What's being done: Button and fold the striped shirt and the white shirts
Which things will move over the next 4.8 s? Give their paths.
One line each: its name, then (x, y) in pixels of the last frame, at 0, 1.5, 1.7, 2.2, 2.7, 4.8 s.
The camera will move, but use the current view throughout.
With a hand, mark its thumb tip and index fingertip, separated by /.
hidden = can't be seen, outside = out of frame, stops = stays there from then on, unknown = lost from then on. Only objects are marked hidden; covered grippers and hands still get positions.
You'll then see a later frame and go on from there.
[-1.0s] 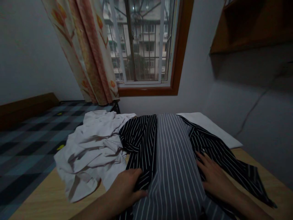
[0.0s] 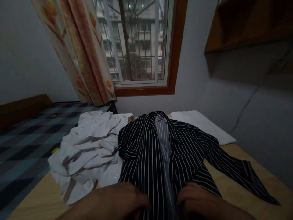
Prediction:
black striped shirt: (164, 159) (166, 151) (165, 155) (164, 158) (165, 162) (162, 154)
right hand: (191, 218)/outside (185, 105)/(186, 101) (183, 116)/(189, 110) (180, 168)/(174, 161) (217, 215)/(205, 205) (163, 118)/(163, 113)

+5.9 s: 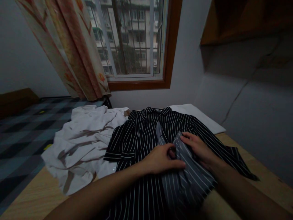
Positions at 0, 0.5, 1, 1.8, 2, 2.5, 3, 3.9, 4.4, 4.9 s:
black striped shirt: (160, 154) (160, 152) (159, 151) (160, 148) stops
left hand: (182, 166)/(177, 149) (207, 202)/(210, 202) (157, 157)/(157, 140) (166, 153)/(158, 146) (157, 120)/(157, 120) (154, 122)/(152, 121) (151, 119)/(151, 118) (149, 117)/(149, 118) (151, 118)/(150, 118) (151, 118)/(151, 119)
right hand: (180, 136)/(179, 138) (187, 136)/(180, 133) (164, 162)/(162, 145) (157, 125)/(158, 120) (160, 124)/(159, 121) (158, 118)/(158, 116) (154, 118)/(153, 119) (157, 119)/(156, 119) (157, 115)/(155, 114) (153, 117)/(154, 117)

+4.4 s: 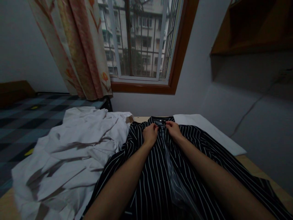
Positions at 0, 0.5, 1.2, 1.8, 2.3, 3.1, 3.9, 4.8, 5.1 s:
left hand: (158, 127)/(157, 128) (158, 128)/(158, 129) (160, 128)/(159, 128) (159, 128)/(159, 128) (158, 128)/(160, 127) (160, 127)/(161, 127) (157, 128)/(158, 125) (163, 131)/(152, 122) (156, 123)/(149, 117)
right hand: (165, 125)/(163, 123) (161, 127)/(161, 126) (164, 127)/(163, 127) (162, 127)/(161, 127) (162, 128)/(161, 127) (163, 128)/(162, 130) (164, 127)/(163, 127) (168, 128)/(172, 122) (167, 128)/(172, 124)

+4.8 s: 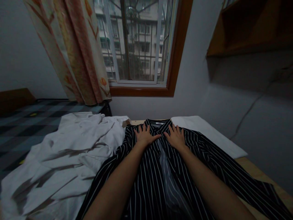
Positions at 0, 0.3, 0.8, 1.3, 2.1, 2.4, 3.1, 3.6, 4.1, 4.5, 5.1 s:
black striped shirt: (164, 170) (163, 170) (165, 172) (169, 185) (171, 190) (169, 189) (166, 176) (167, 175) stops
left hand: (161, 135)/(149, 126) (153, 127)/(146, 121) (159, 137)/(157, 131) (158, 138)/(156, 138) (169, 188)/(167, 166) (160, 152)/(158, 150) (155, 142)/(157, 140) (158, 141)/(158, 143) stops
right hand: (166, 132)/(170, 125) (165, 131)/(171, 127) (165, 139)/(166, 132) outside outside outside (163, 143)/(162, 141) (164, 140)/(163, 140) (162, 138)/(162, 138) stops

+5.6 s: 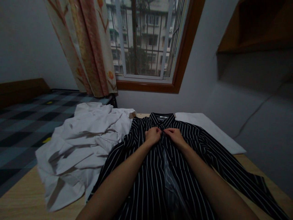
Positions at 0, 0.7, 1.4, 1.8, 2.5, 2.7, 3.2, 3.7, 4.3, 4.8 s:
black striped shirt: (167, 163) (166, 163) (165, 163) (165, 163) (165, 158) (167, 158) (169, 167) (169, 177) (166, 167) (166, 164)
left hand: (160, 131)/(161, 133) (160, 130)/(161, 132) (158, 133)/(158, 123) (168, 138)/(162, 130) (172, 135)/(161, 125) (171, 132)/(161, 125) (165, 130)/(162, 131) (159, 134)/(159, 131) (162, 166)/(165, 157) (160, 142)/(161, 141)
right hand: (165, 130)/(162, 132) (163, 132)/(162, 133) (175, 127)/(176, 123) (196, 130)/(198, 130) (194, 122)/(197, 120) (192, 119)/(194, 115) outside/(189, 190) outside (164, 147)/(167, 140) (164, 141)/(167, 142)

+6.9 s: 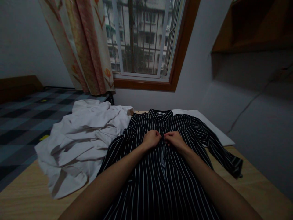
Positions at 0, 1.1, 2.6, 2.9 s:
left hand: (159, 137)/(160, 139) (158, 135)/(160, 137) (142, 120)/(137, 114) (133, 118)/(132, 117)
right hand: (164, 137)/(163, 137) (163, 137)/(163, 138) (194, 130)/(200, 126) (199, 126)/(198, 125)

